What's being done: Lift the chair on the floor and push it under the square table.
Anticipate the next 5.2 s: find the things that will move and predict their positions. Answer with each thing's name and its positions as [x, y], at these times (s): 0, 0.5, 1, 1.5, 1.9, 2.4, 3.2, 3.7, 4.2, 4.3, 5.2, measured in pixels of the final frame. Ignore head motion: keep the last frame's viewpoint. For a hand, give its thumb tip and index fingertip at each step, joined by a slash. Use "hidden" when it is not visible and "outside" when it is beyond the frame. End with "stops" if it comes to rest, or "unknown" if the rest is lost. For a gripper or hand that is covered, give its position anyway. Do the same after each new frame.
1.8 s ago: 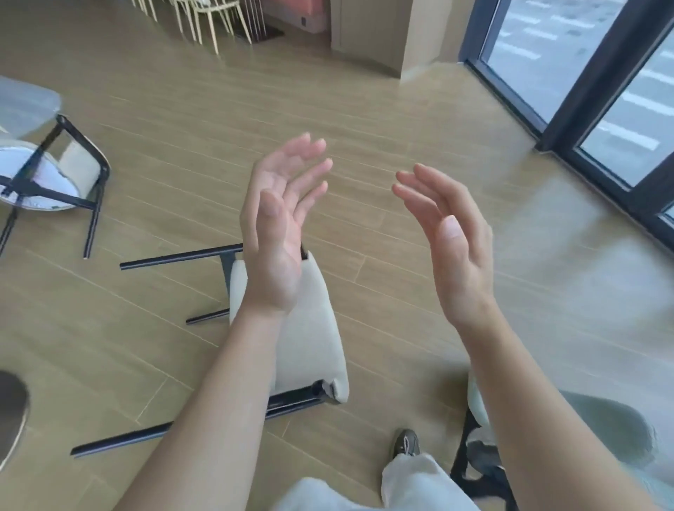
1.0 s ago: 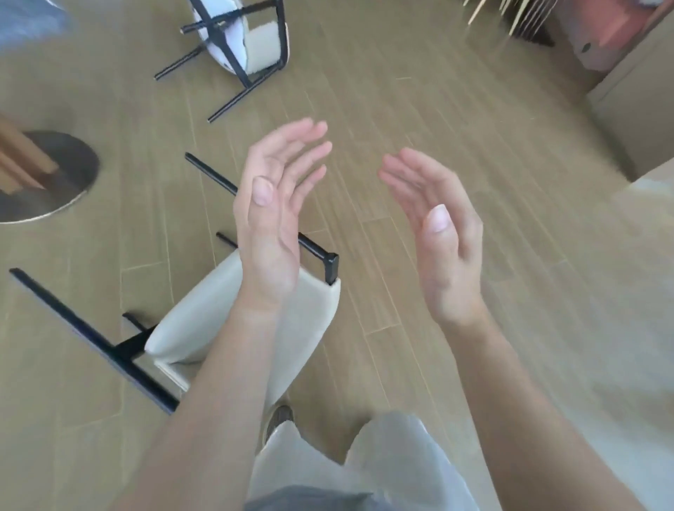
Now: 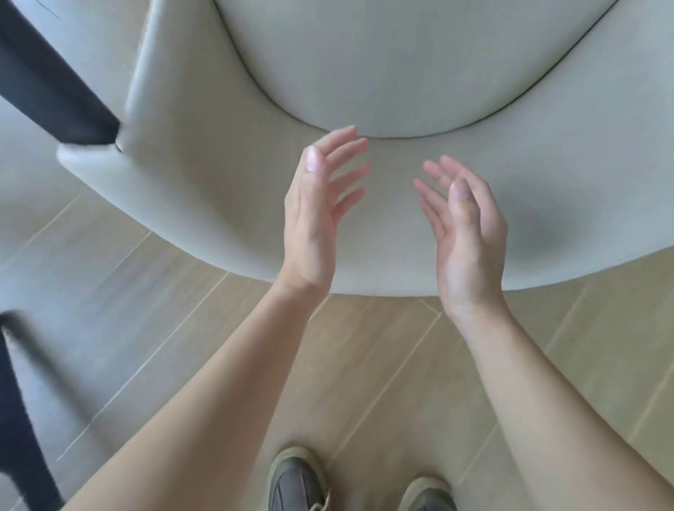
beige armchair with black legs: [390, 132] [390, 132] [368, 184] [372, 165] outside outside outside outside outside stops
left hand: [310, 146]/[353, 129] [313, 243]/[345, 249] [331, 256]/[316, 260] [332, 244]/[315, 250] [354, 76]/[318, 144] unknown
right hand: [454, 178]/[442, 160] [410, 256]/[400, 259] [406, 263]/[411, 267] [423, 253]/[426, 252] [595, 84]/[567, 101] unknown

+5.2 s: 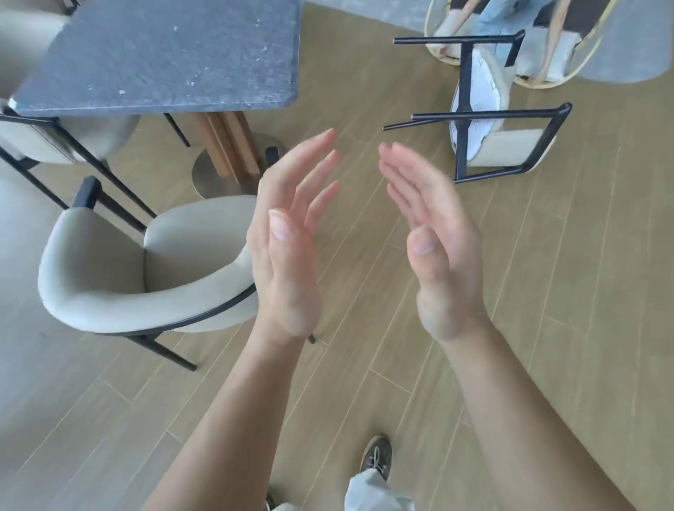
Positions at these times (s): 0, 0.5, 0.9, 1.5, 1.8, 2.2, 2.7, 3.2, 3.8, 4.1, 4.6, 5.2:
left hand: [286, 184]/[321, 134] [468, 28]/[459, 26] outside outside outside outside outside outside outside [575, 59]/[553, 72] [514, 147]/[513, 149] [517, 144]/[512, 158]
right hand: [409, 209]/[388, 155] [527, 46]/[486, 43] outside outside outside outside outside outside outside [558, 61]/[538, 71] [509, 126]/[505, 131] [509, 119]/[501, 125]

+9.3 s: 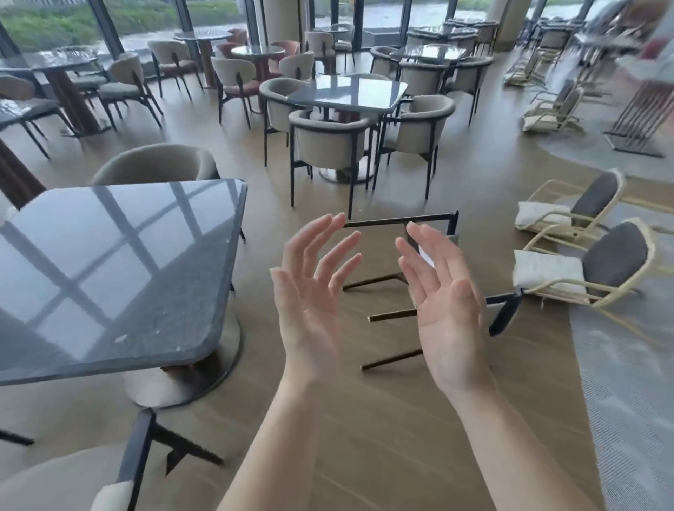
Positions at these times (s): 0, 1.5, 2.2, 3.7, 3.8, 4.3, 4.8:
beige armchair with black legs: [437, 274] [437, 274] [437, 274] [437, 274] [437, 274] [445, 295] [411, 242]
left hand: [290, 247]/[334, 214] [586, 71]/[546, 79] [666, 97]/[617, 107] [476, 311]/[475, 312] [474, 310]/[475, 316] [474, 302]/[472, 314] [445, 258]/[453, 271]
right hand: [454, 257]/[418, 224] [589, 73]/[543, 82] [635, 88]/[592, 99] [469, 282]/[462, 286] [465, 286]/[458, 289] [459, 282]/[451, 280] [432, 236]/[426, 234]

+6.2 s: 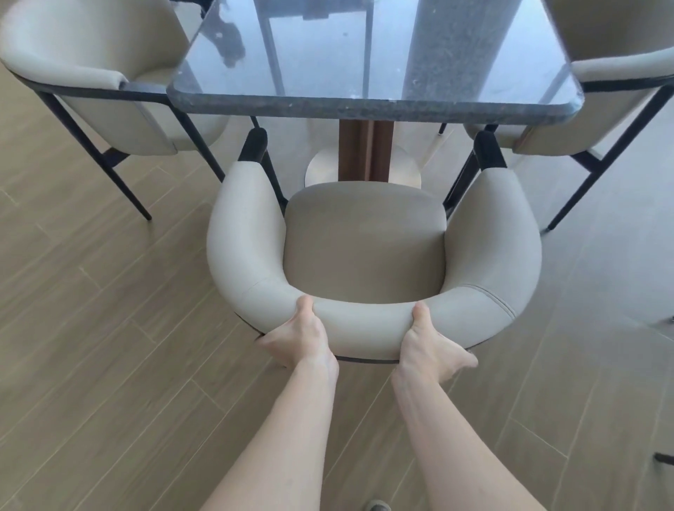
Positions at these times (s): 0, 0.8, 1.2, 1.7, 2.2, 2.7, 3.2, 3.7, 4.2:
beige armchair with black legs: [369, 258] [367, 255] [361, 229] [357, 200] [361, 220] [362, 222] [337, 228] [347, 230] [359, 231]
left hand: [309, 296]/[293, 315] [337, 357]/[353, 307] [333, 316]/[344, 266] [325, 263]/[336, 220] [326, 291]/[341, 247] [335, 292]/[348, 246] [299, 300]/[310, 257] [318, 303]/[335, 259] [332, 306]/[345, 263]
right hand: [422, 299]/[452, 340] [412, 371]/[401, 310] [401, 330]/[394, 279] [380, 277]/[378, 229] [390, 307]/[387, 259] [400, 314]/[394, 267] [367, 317]/[358, 275] [383, 314]/[377, 276] [393, 321]/[389, 280]

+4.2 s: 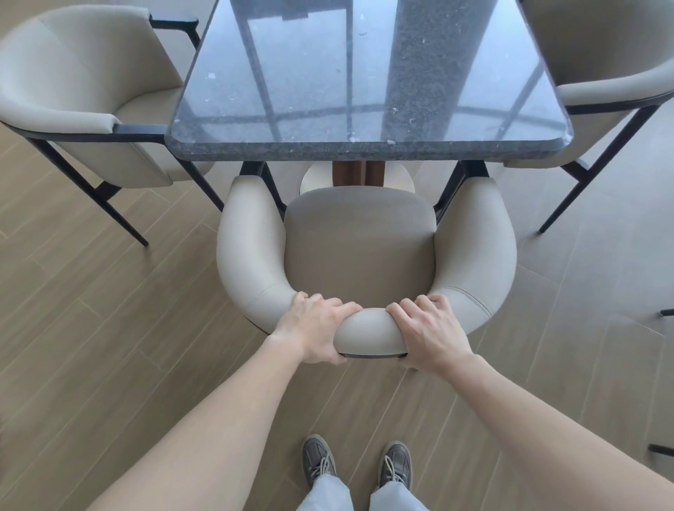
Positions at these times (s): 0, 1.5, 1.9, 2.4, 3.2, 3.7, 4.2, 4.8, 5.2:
beige armchair with black legs: [93, 100] [93, 100] [93, 100] [93, 100] [93, 100] [93, 100] [96, 93] [167, 86] [174, 85]
beige armchair with black legs: [363, 261] [1, 24] stops
right hand: [408, 364]/[402, 324] outside outside outside outside outside outside/[23, 87] [78, 77]/[101, 77] [81, 74]/[109, 74]

